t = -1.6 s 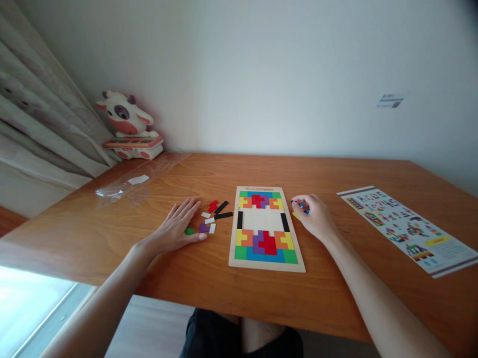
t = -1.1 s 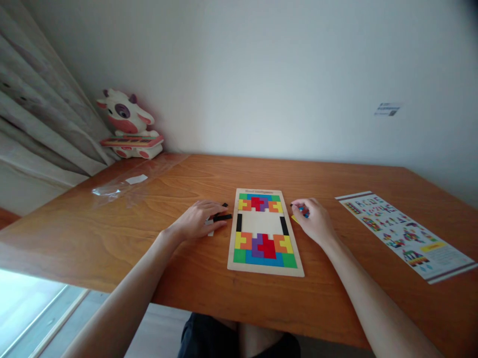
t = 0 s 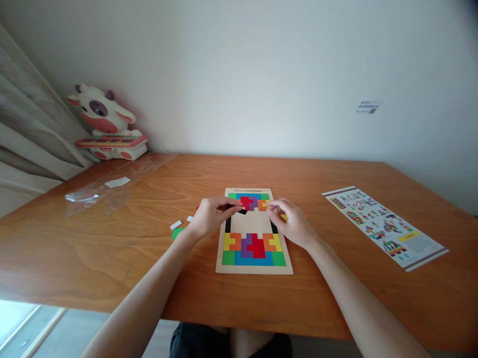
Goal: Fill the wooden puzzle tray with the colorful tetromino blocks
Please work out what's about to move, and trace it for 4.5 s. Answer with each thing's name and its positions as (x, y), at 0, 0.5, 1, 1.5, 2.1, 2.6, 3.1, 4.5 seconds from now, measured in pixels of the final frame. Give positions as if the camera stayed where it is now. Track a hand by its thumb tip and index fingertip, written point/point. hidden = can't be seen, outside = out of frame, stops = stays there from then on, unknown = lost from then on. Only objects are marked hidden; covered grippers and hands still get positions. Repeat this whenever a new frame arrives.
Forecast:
black bar block: (239, 211) (249, 213) (279, 196) (289, 196) (293, 195) (297, 196) (292, 196) (204, 205)
left hand: (241, 208)/(240, 208) (242, 215)/(244, 211) (217, 211)/(218, 208) (215, 209)/(217, 208) (211, 206)/(218, 205) (199, 198)/(202, 195) (192, 195)/(191, 197) (207, 206)/(205, 207)
right hand: (270, 212)/(267, 207) (260, 218)/(259, 218) (285, 200)/(285, 206) (298, 190)/(300, 199) (291, 191)/(298, 195) (297, 189)/(294, 193) (293, 190)/(292, 191) (263, 214)/(259, 211)

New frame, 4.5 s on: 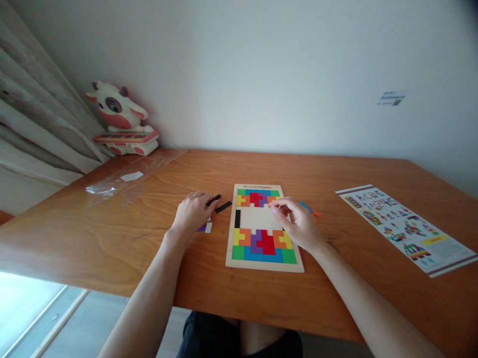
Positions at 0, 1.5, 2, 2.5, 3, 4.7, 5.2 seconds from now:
small white block: (208, 227) hidden hidden hidden hidden (204, 212) (207, 220)
small white block: hidden (243, 202) (253, 208) (252, 206) stops
left hand: (217, 202)/(215, 202) (245, 207)/(245, 204) (253, 212)/(256, 208) (253, 223)/(256, 219) (253, 221)/(254, 220) (214, 212)/(207, 212) (204, 223)/(199, 224)

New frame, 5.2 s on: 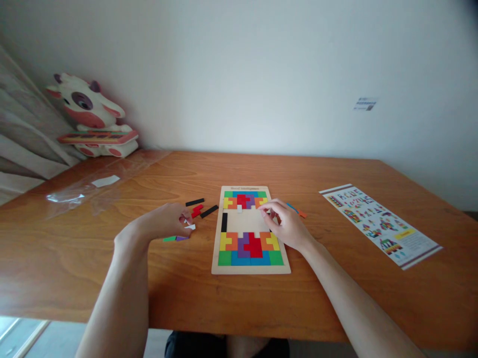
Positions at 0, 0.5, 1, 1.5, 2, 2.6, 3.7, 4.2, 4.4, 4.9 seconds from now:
small white block: (191, 227) (224, 223) (257, 218) (257, 228) (257, 234) stops
small white block: (184, 219) (184, 219) (184, 219) (184, 219) (184, 219) (184, 219) (184, 219) (187, 218) (186, 220) (231, 199)
small white block: (168, 226) (168, 226) (168, 226) (168, 226) (168, 226) (168, 226) (175, 213) hidden hidden hidden
left hand: (187, 230)/(182, 232) (223, 217)/(220, 216) (243, 218)/(240, 213) (239, 222)/(246, 213) (237, 221)/(243, 217) (191, 211)/(178, 216) (180, 220)/(181, 223) (183, 220)/(184, 220) (184, 225)/(183, 225) (231, 206)/(228, 207)
right hand: (265, 213)/(259, 212) (263, 214)/(259, 211) (260, 216)/(256, 216) (256, 224)/(255, 224) (256, 229)/(256, 231) (266, 213)/(260, 211) (300, 191)/(298, 188) (298, 192)/(295, 190) (296, 193)/(293, 191) (276, 203)/(273, 199)

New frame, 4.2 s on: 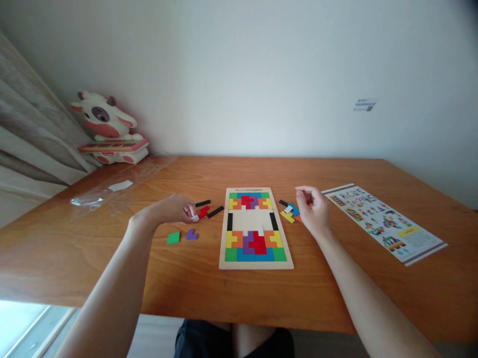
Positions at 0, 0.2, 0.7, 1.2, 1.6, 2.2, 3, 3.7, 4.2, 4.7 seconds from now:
small white block: (195, 218) (194, 219) (235, 199) (253, 210) (259, 208) stops
left hand: (191, 220)/(192, 220) (192, 224)/(191, 224) (236, 206)/(233, 207) (254, 214)/(255, 212) (241, 219)/(246, 216) (242, 221)/(245, 220) (241, 221)/(246, 220) (241, 220)/(248, 219) (239, 225)/(250, 225) (247, 228)/(246, 224)
right hand: (298, 192)/(296, 190) (297, 193)/(294, 191) (277, 202)/(275, 198) (258, 213)/(257, 209) (266, 211)/(262, 211) (262, 218)/(257, 219) (261, 219)/(256, 211) (262, 209)/(262, 207) (267, 209)/(264, 210) (268, 208)/(265, 210)

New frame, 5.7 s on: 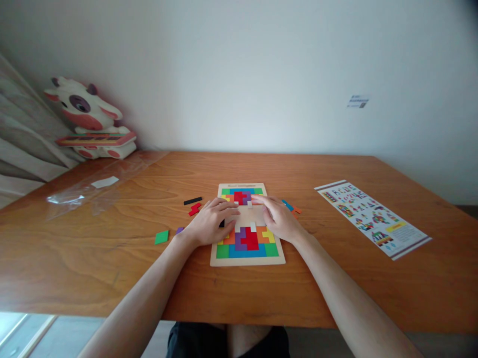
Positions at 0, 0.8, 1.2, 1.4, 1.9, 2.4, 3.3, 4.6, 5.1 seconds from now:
black bar block: hidden (207, 209) (207, 209) (206, 208) (208, 202) (243, 216) (245, 214) (256, 198) (260, 194)
left hand: (234, 222)/(241, 216) (212, 207)/(215, 203) (204, 210)/(201, 208) (208, 211)/(210, 208) (209, 205)/(214, 202) (238, 218)/(244, 219) (234, 216)/(242, 210) (187, 197)/(186, 198) (187, 201)/(193, 199)
right hand: (266, 209)/(250, 196) (268, 205)/(255, 193) (267, 204)/(255, 193) (266, 204)/(255, 194) (264, 206)/(255, 196) (249, 216)/(246, 218) (251, 215)/(247, 215) (263, 201)/(260, 201) (267, 197)/(264, 197)

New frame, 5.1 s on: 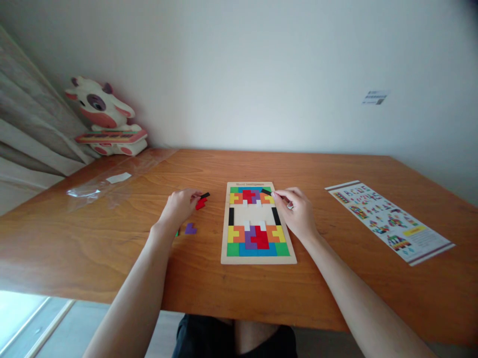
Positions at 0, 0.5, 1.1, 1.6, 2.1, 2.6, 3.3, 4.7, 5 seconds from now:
black bar block: (202, 196) (201, 195) (200, 196) (197, 196) (199, 195) (199, 195) (198, 194) (240, 217) (241, 216)
black bar block: (270, 193) (278, 192) (275, 198) (288, 187) (271, 208) (269, 213) (273, 219) stops
left hand: (196, 198)/(201, 196) (196, 198)/(197, 196) (197, 201)/(197, 197) (197, 200)/(194, 194) (199, 198)/(199, 195) (198, 198)/(199, 195) (195, 197)/(197, 196) (240, 215)/(245, 210) (237, 216)/(246, 211)
right hand: (276, 196)/(274, 196) (278, 195)/(278, 193) (276, 203)/(274, 198) (284, 193)/(288, 179) (271, 206)/(269, 199) (271, 212)/(267, 207) (271, 208)/(267, 205) (275, 204)/(271, 202) (275, 203)/(271, 203)

